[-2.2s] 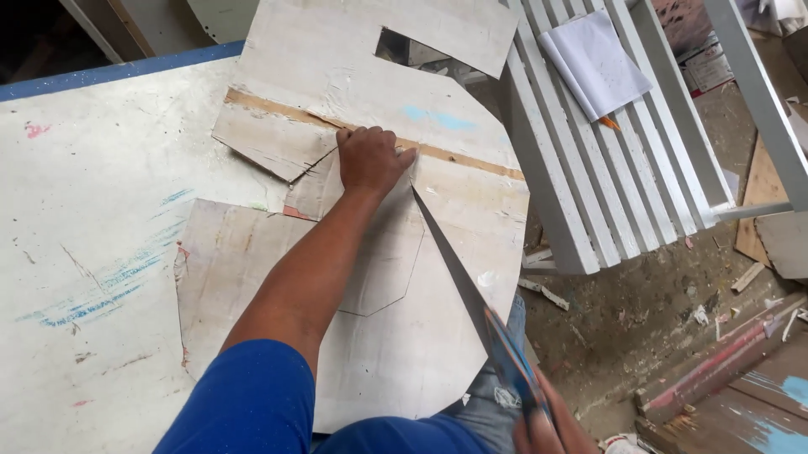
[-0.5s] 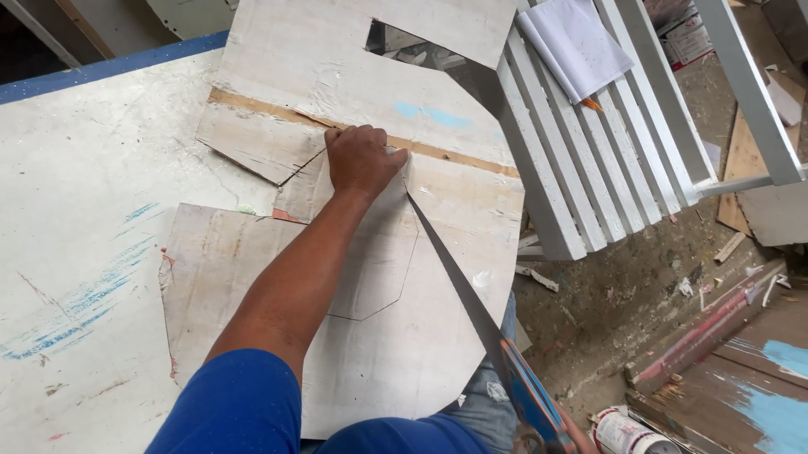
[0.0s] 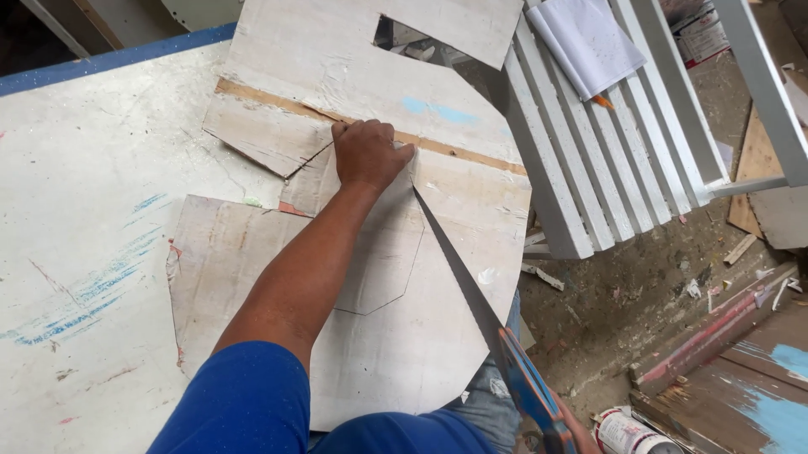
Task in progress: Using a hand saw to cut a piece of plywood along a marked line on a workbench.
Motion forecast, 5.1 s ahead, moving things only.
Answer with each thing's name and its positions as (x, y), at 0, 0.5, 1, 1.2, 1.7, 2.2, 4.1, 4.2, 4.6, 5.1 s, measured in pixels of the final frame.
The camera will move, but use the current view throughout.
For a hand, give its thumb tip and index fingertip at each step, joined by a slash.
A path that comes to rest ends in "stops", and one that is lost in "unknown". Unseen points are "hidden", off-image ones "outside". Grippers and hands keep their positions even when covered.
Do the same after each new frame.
hand saw with blue and orange handle: (494, 335) (480, 309) (464, 271) (482, 321) (458, 262) hidden hidden (492, 298) (451, 234) (461, 251)
left hand: (408, 149)/(388, 158) (410, 150)/(390, 158) (407, 150)/(387, 158) (409, 149)/(389, 158) (409, 146)/(389, 153) (400, 139)/(387, 157) (406, 131)/(391, 160) (406, 130)/(391, 159) (400, 135)/(391, 155) (406, 136)/(393, 154)
right hand: (538, 398)/(539, 368) (521, 378)/(505, 332) (496, 342)/(487, 299) (542, 419)/(523, 367) (477, 328)/(500, 277) unknown

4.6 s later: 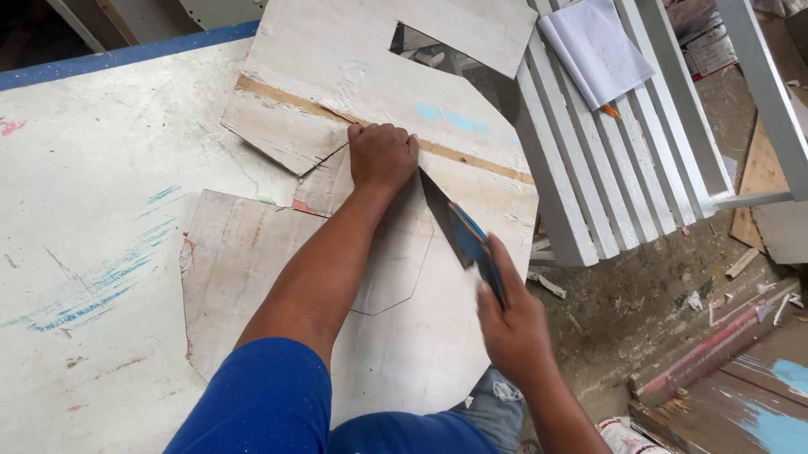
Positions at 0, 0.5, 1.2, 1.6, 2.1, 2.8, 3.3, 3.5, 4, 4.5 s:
hand saw with blue and orange handle: (462, 235) (471, 252) (508, 315) (455, 225) (493, 284) (469, 249) (451, 224) (504, 311) (446, 213) (507, 321)
right hand: (484, 292)/(494, 242) (499, 316)/(511, 265) (558, 408)/(575, 363) (474, 277)/(483, 228) (527, 359)/(541, 308) unknown

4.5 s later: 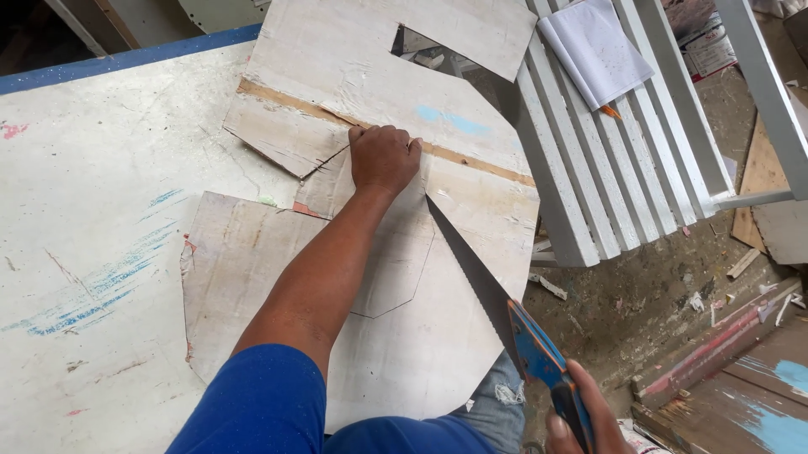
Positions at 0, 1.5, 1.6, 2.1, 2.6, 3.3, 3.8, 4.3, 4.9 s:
hand saw with blue and orange handle: (509, 322) (479, 283) (493, 301) (446, 216) (470, 262) (500, 322) (451, 217) (468, 251) (489, 291)
right hand: (547, 407)/(562, 359) (500, 353)/(513, 301) (520, 386)/(535, 333) (461, 261)/(469, 216) unknown

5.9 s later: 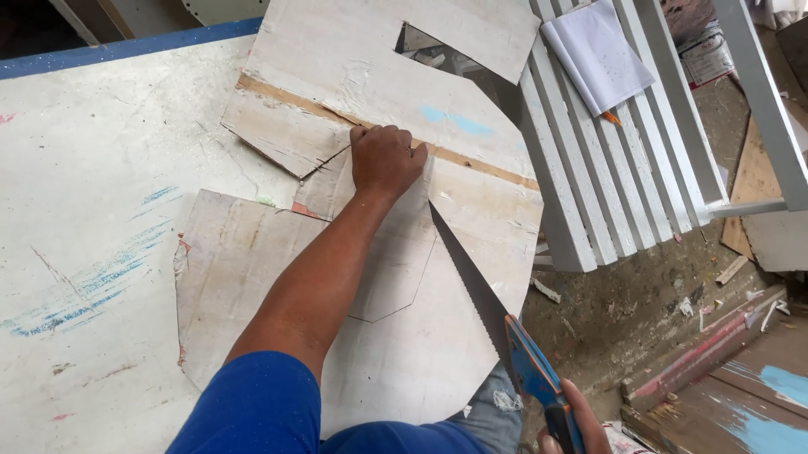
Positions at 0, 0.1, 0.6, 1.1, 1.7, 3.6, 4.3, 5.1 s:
hand saw with blue and orange handle: (493, 303) (502, 318) (470, 261) (474, 269) (448, 233) (537, 344) (555, 355) (548, 347)
left hand: (418, 143)/(401, 163) (422, 140)/(403, 160) (415, 144)/(406, 148) (416, 144)/(406, 147) (426, 157)/(403, 151) (419, 148)/(403, 159) stops

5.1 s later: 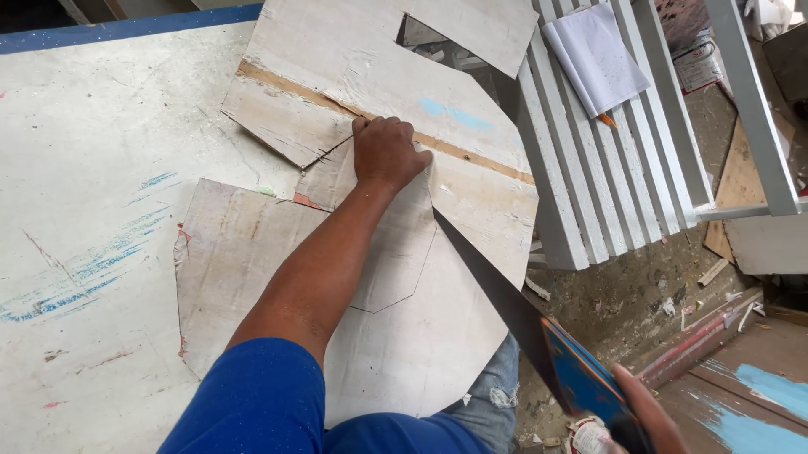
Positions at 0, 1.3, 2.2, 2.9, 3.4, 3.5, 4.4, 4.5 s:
hand saw with blue and orange handle: (545, 342) (464, 240) (470, 240) (478, 261) (540, 349) (532, 333) (529, 327) (480, 267)
right hand: (600, 428)/(612, 360) (481, 279)/(484, 231) (487, 289)/(488, 238) (494, 307)/(497, 263) (594, 422)/(603, 380) (574, 407)/(586, 356) (568, 393)/(577, 335) (498, 314)/(503, 264)

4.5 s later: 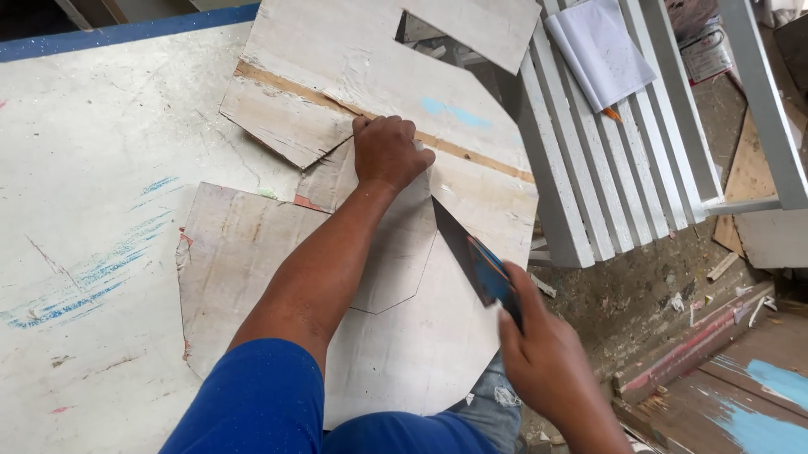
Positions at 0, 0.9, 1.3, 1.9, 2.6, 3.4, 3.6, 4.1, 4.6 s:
hand saw with blue and orange handle: (482, 267) (491, 269) (499, 262) (493, 260) (554, 252) (572, 265) (560, 265) stops
left hand: (416, 154)/(404, 154) (414, 153)/(404, 153) (415, 148)/(405, 150) (423, 143)/(410, 138) (418, 151)/(403, 151) (416, 148)/(401, 148) (421, 151)/(408, 146) stops
right hand: (501, 315)/(505, 264) (517, 321)/(515, 258) (541, 345)/(574, 285) (489, 319)/(498, 269) (605, 281)/(588, 288) (651, 319)/(643, 327) (640, 326)/(612, 315) (603, 292)/(607, 289) (628, 323)/(605, 317)

